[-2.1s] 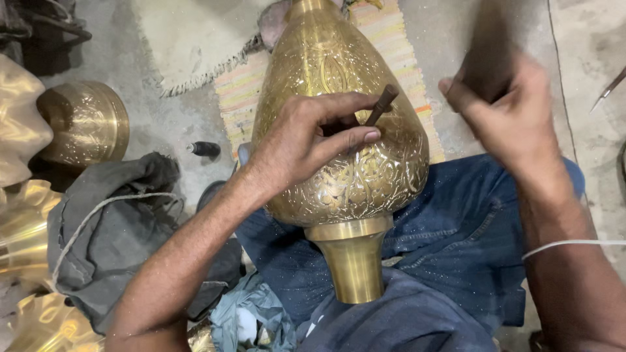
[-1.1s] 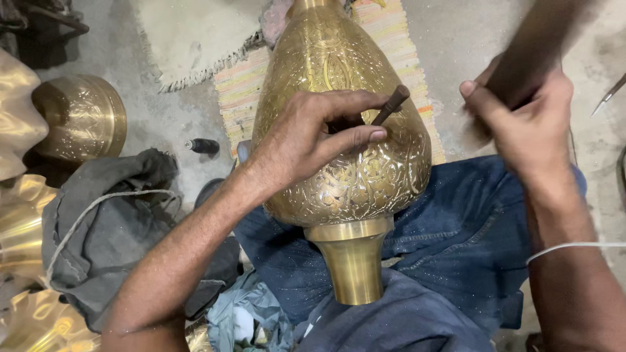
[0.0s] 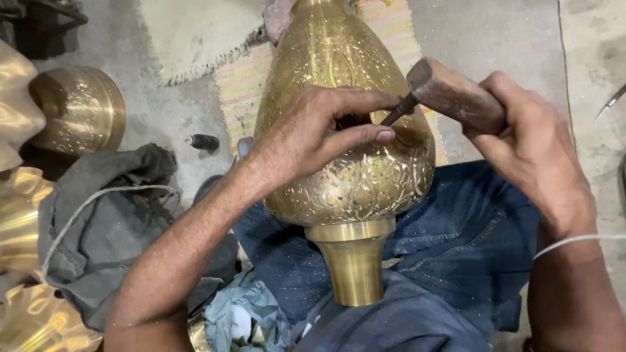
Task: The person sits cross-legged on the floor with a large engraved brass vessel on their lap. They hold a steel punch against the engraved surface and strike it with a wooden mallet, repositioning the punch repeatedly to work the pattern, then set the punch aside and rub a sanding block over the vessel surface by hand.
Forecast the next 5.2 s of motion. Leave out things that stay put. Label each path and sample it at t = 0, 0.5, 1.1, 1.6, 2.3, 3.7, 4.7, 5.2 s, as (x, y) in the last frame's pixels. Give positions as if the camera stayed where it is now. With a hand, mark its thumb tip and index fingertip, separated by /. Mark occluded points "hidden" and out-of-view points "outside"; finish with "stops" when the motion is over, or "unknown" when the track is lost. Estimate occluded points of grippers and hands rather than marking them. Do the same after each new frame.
dark steel punch: (389, 119) (392, 120) (395, 119) (394, 121) (396, 123) (337, 61) (355, 98) (356, 98)
wooden stick mallet: (463, 101) (464, 101) (541, 74) (539, 74) (545, 81) (466, 82) (475, 6) (454, 26)
left hand: (387, 141)/(395, 108) (385, 143)/(395, 110) (385, 144)/(394, 111) (388, 143)/(395, 107) (387, 142)/(400, 110) (339, 79)/(342, 48) (358, 123)/(350, 94) (358, 121)/(350, 91)
right hand: (470, 130)/(478, 113) (466, 125)/(479, 111) (476, 109)/(483, 115) (476, 104)/(478, 113) (480, 108)/(486, 111) (462, 116)/(488, 97) (455, 46)/(464, 20) (436, 59)/(445, 35)

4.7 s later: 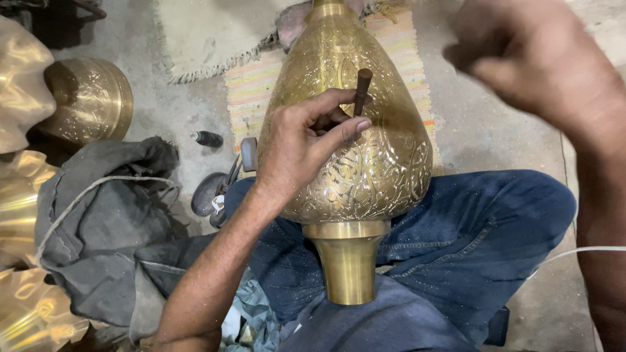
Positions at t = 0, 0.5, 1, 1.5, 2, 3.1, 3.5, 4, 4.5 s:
dark steel punch: (360, 104) (360, 103) (363, 104) (363, 106) (364, 107) (367, 109) (315, 80) (368, 103) (368, 102)
wooden stick mallet: (474, 27) (455, 44) (422, 61) (425, 68) (425, 71) (489, 50) (428, 104) (437, 72) (499, 53)
left hand: (361, 127)/(355, 100) (362, 125)/(356, 97) (363, 126)/(357, 98) (363, 126)/(360, 98) (364, 131)/(358, 102) (365, 129)/(365, 102) (321, 94)/(315, 68) (366, 126)/(362, 98) (366, 126)/(362, 99)
right hand: (455, 62)/(464, 39) (437, 74)/(446, 52) (443, 85)/(443, 55) (445, 91)/(449, 65) (448, 94)/(451, 62) (458, 101)/(471, 81) (447, 134)/(454, 110) (455, 97)/(464, 75) (459, 73)/(466, 75)

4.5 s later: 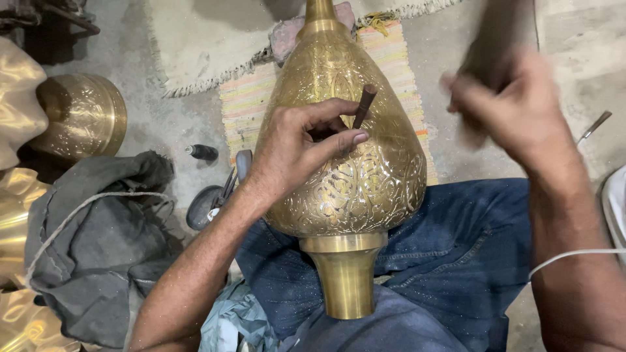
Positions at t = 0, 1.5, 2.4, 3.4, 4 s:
wooden stick mallet: (487, 66) (426, 85) (431, 87) (479, 64) (430, 86)
left hand: (360, 140)/(355, 112) (362, 135)/(362, 109) (362, 135)/(367, 112) stops
right hand: (449, 86)/(456, 88) (447, 109)/(453, 79) (452, 115)/(460, 83) (463, 79)/(479, 69) (451, 114)/(461, 84)

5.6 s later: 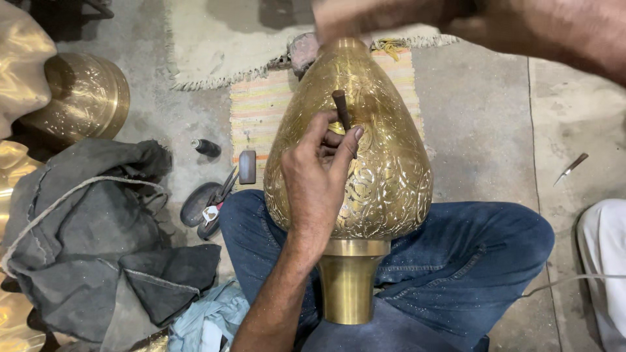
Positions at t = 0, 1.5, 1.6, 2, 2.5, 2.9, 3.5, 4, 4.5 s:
dark steel punch: (345, 119) (346, 120) (346, 120) (347, 121) (347, 123) (356, 129) (350, 122) stops
wooden stick mallet: hidden (376, 57) (378, 55) (385, 44) (388, 59) (390, 69) (440, 24) (437, 28) (436, 30)

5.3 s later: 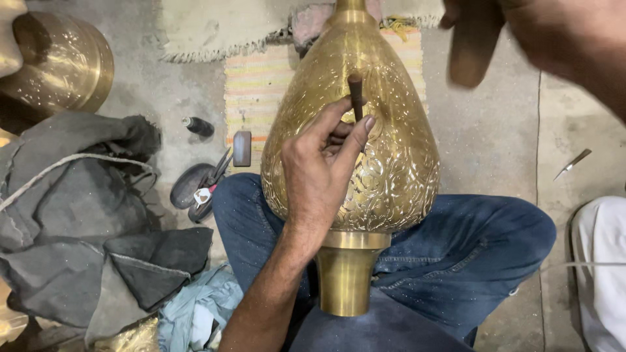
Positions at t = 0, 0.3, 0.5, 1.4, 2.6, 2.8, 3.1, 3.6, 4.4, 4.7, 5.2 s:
dark steel punch: (358, 108) (358, 109) (360, 109) (365, 112) (226, 191) (237, 169) (243, 144) (251, 142) (260, 123) (385, 137) (396, 141)
wooden stick mallet: (474, 41) (492, 47) (415, 11) (410, 43) (487, 167) (466, 163) (455, 173) (451, 176) (483, 167) (446, 137) (446, 117)
left hand: (364, 125)/(356, 107) (367, 125)/(358, 105) (367, 125)/(357, 104) (373, 130)/(361, 119) (241, 191)/(236, 180) (247, 173)/(244, 162) (252, 132)/(262, 133) (260, 126)/(269, 134) (277, 137)/(270, 126) (388, 161)/(380, 132) (394, 163)/(388, 136)
right hand: (447, 39)/(454, 37) (441, 11)/(455, 31) (451, 45)/(455, 31) (462, 62)/(470, 45) (458, 194)/(474, 169) (443, 188)/(453, 167) (426, 186)/(439, 155) (420, 188)/(430, 157) (455, 176)/(463, 154) (453, 168)/(463, 132) (453, 143)/(461, 105)

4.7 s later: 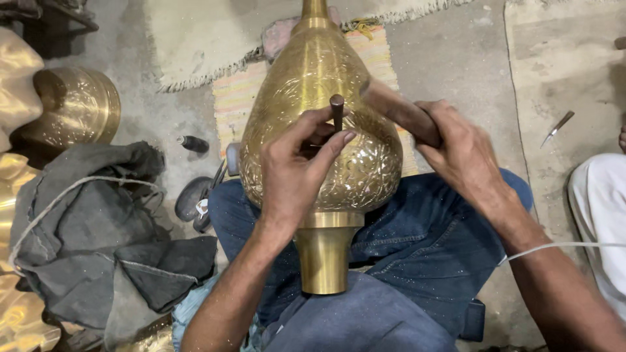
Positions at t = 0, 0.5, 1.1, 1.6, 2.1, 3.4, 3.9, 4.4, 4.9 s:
dark steel punch: (337, 119) (351, 122) (342, 150) (367, 151) (365, 155) (366, 156) (366, 154) stops
wooden stick mallet: (406, 115) (401, 96) (391, 92) (422, 129) (430, 146) (425, 145) (425, 145) (435, 137) (462, 137)
left hand: (343, 140)/(333, 115) (352, 143)/(345, 120) (349, 168)/(340, 142) (359, 169)/(366, 144) (359, 174)/(364, 148) (361, 174)/(365, 147) (362, 173)/(369, 146) (359, 170)/(367, 145) (358, 169)/(365, 146)
right hand: (419, 143)/(419, 107) (413, 120)/(411, 83) (411, 111)/(402, 69) (420, 148)/(425, 118) (444, 147)/(456, 144) (441, 150)/(447, 145) (440, 152)/(448, 144) stops

